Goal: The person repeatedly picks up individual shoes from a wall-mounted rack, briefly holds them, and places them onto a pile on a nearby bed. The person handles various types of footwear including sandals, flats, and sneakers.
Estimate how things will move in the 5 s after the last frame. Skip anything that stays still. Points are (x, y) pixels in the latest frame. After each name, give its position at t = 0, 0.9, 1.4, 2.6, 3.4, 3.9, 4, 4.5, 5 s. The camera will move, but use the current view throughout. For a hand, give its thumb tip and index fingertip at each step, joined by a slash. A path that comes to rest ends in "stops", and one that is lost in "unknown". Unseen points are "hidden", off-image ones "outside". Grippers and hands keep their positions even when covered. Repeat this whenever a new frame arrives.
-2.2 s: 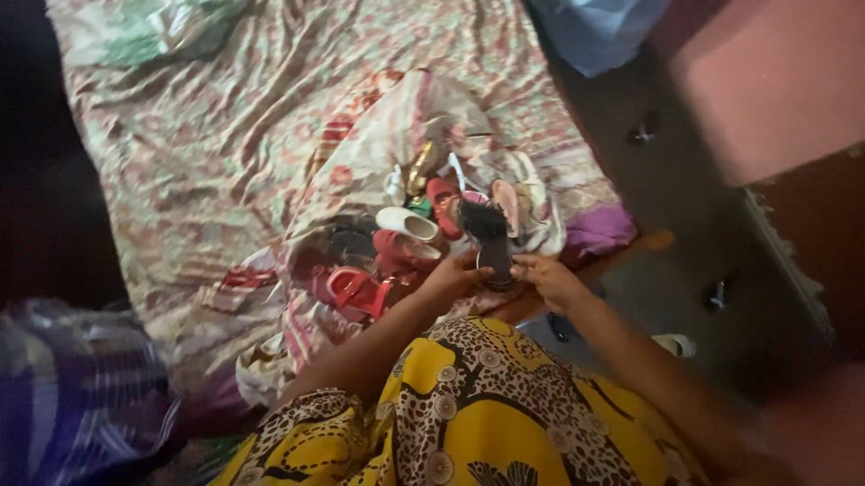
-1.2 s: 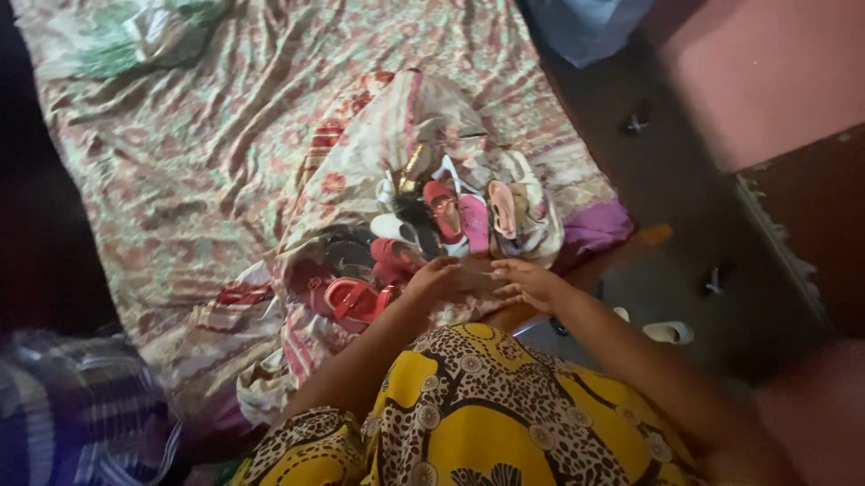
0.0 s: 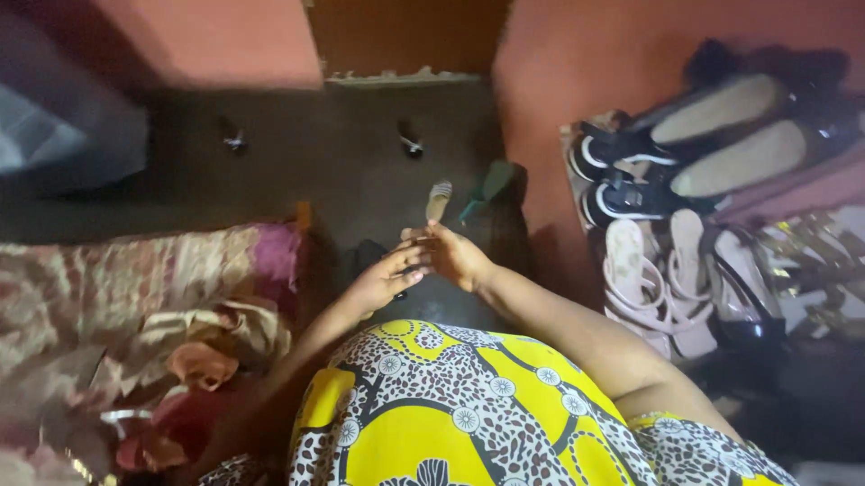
dark sandal with gold-tipped pom-pom: (710, 65) (710, 65) (705, 65) (646, 150) (560, 160) (390, 207) (357, 219) (187, 349) outside
left hand: (416, 277)/(421, 250) (576, 155)/(591, 142) (648, 139)/(650, 109) (557, 189)/(586, 135) (491, 224)/(492, 179) (378, 279)/(365, 239) (359, 295)/(340, 253) (258, 403)/(216, 387) (255, 485)/(247, 474)
right hand: (431, 223)/(404, 237) (590, 201)/(589, 191) (603, 236)/(601, 223) (580, 196)/(583, 190) (520, 210)/(521, 194) (400, 240)/(391, 238) (377, 250)/(366, 245) (252, 389)/(244, 367) (210, 484)/(211, 483)

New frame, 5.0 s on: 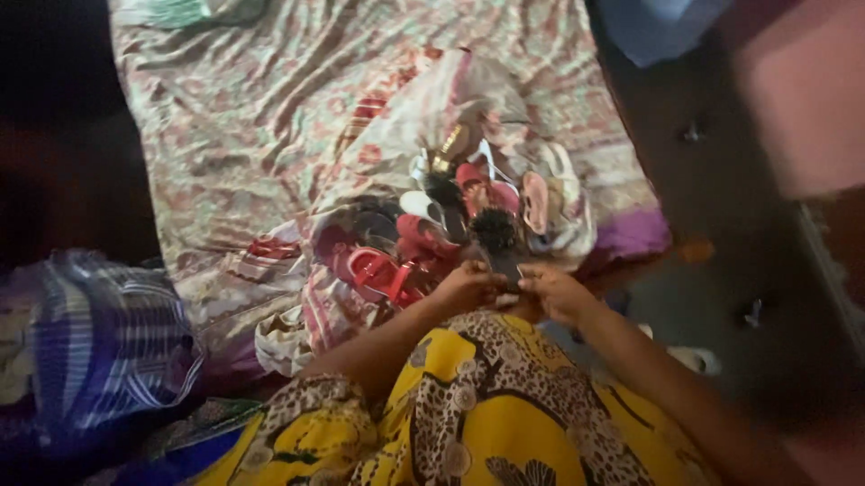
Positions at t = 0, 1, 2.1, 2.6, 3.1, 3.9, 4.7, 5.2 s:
dark sandal with gold-tipped pom-pom: (497, 244) (391, 219) stops
left hand: (495, 304)/(502, 295) (458, 257)/(459, 246) (788, 371)/(799, 364) outside outside outside outside outside
right hand: (519, 282)/(506, 275) (500, 258)/(493, 254) (798, 395)/(788, 378) outside outside outside outside outside

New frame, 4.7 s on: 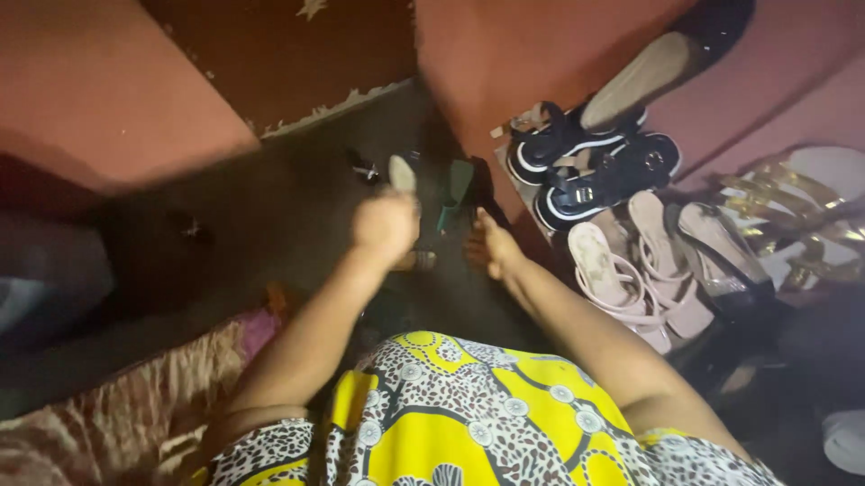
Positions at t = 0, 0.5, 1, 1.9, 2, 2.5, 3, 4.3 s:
black ballet flat with beige insole: (401, 185) (427, 225) (443, 183) (464, 215) (438, 237) (438, 242) (459, 234) outside
left hand: (404, 208)/(399, 209) (397, 219)/(375, 206) (439, 220)/(403, 157) (427, 252)/(447, 197) (434, 248)/(443, 216) (425, 259)/(445, 236) (444, 262)/(433, 238) outside
right hand: (481, 210)/(470, 222) (446, 245)/(434, 228) (537, 162)/(494, 153) (567, 181)/(508, 166) (567, 169)/(519, 150) (481, 219)/(486, 200) (463, 291)/(457, 270) (255, 485)/(259, 453)

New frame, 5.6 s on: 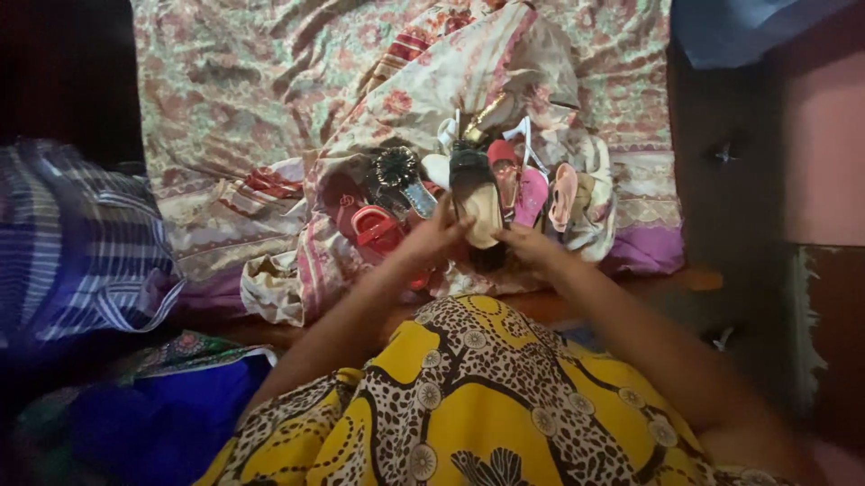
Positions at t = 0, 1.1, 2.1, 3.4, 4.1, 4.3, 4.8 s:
black ballet flat with beige insole: (476, 205) (373, 208) stops
left hand: (472, 220)/(446, 188) (486, 256)/(501, 240) (782, 453)/(775, 452) outside outside outside outside
right hand: (495, 229)/(492, 237) (565, 254)/(558, 239) outside outside outside outside outside

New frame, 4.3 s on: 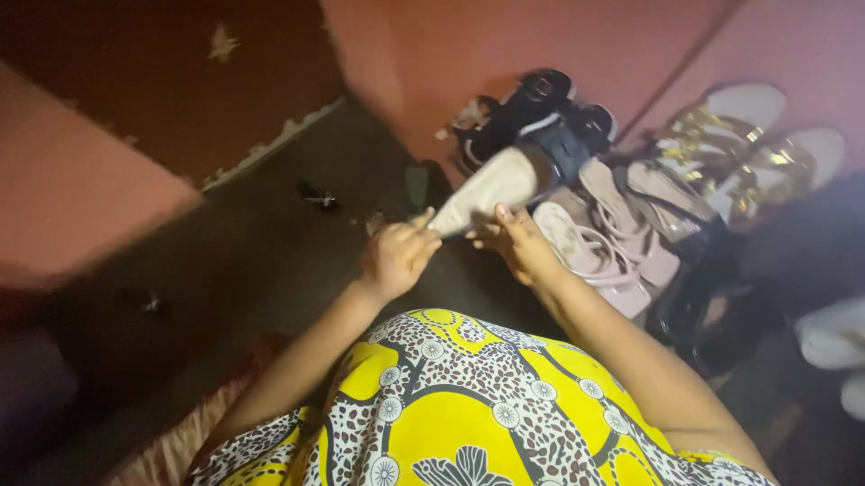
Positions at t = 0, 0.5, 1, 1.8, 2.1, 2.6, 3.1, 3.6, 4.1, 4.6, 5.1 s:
black ballet flat with beige insole: (503, 182) (438, 245) (360, 347) outside outside outside outside outside stops
left hand: (437, 245)/(435, 235) (384, 309)/(369, 283) (360, 433)/(328, 404) outside outside outside outside outside outside (337, 377)/(327, 354) (439, 274)/(443, 259)
right hand: (501, 209)/(490, 209) (433, 271)/(421, 266) (381, 338)/(368, 332) outside outside outside outside outside outside (388, 340)/(370, 320) (485, 264)/(473, 248)

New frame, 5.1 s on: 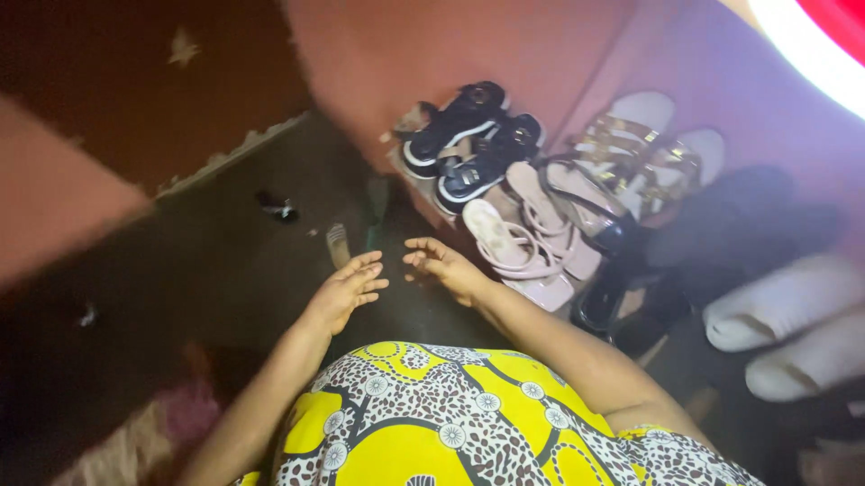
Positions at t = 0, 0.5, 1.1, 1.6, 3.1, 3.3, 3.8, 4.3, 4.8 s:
black slingback shoe with clear sides: (589, 205) (589, 205) (589, 205) (586, 201) (619, 358) (613, 406) outside outside outside
left hand: (374, 270)/(380, 258) (450, 228)/(462, 223) (538, 195)/(568, 178) (537, 186)/(539, 176) (593, 324)/(622, 318) (589, 366)/(632, 370) outside outside outside
right hand: (417, 261)/(408, 246) (500, 241)/(498, 232) (525, 295)/(527, 287) (542, 319)/(539, 309) (636, 421)/(635, 408) outside/(618, 467) outside outside outside

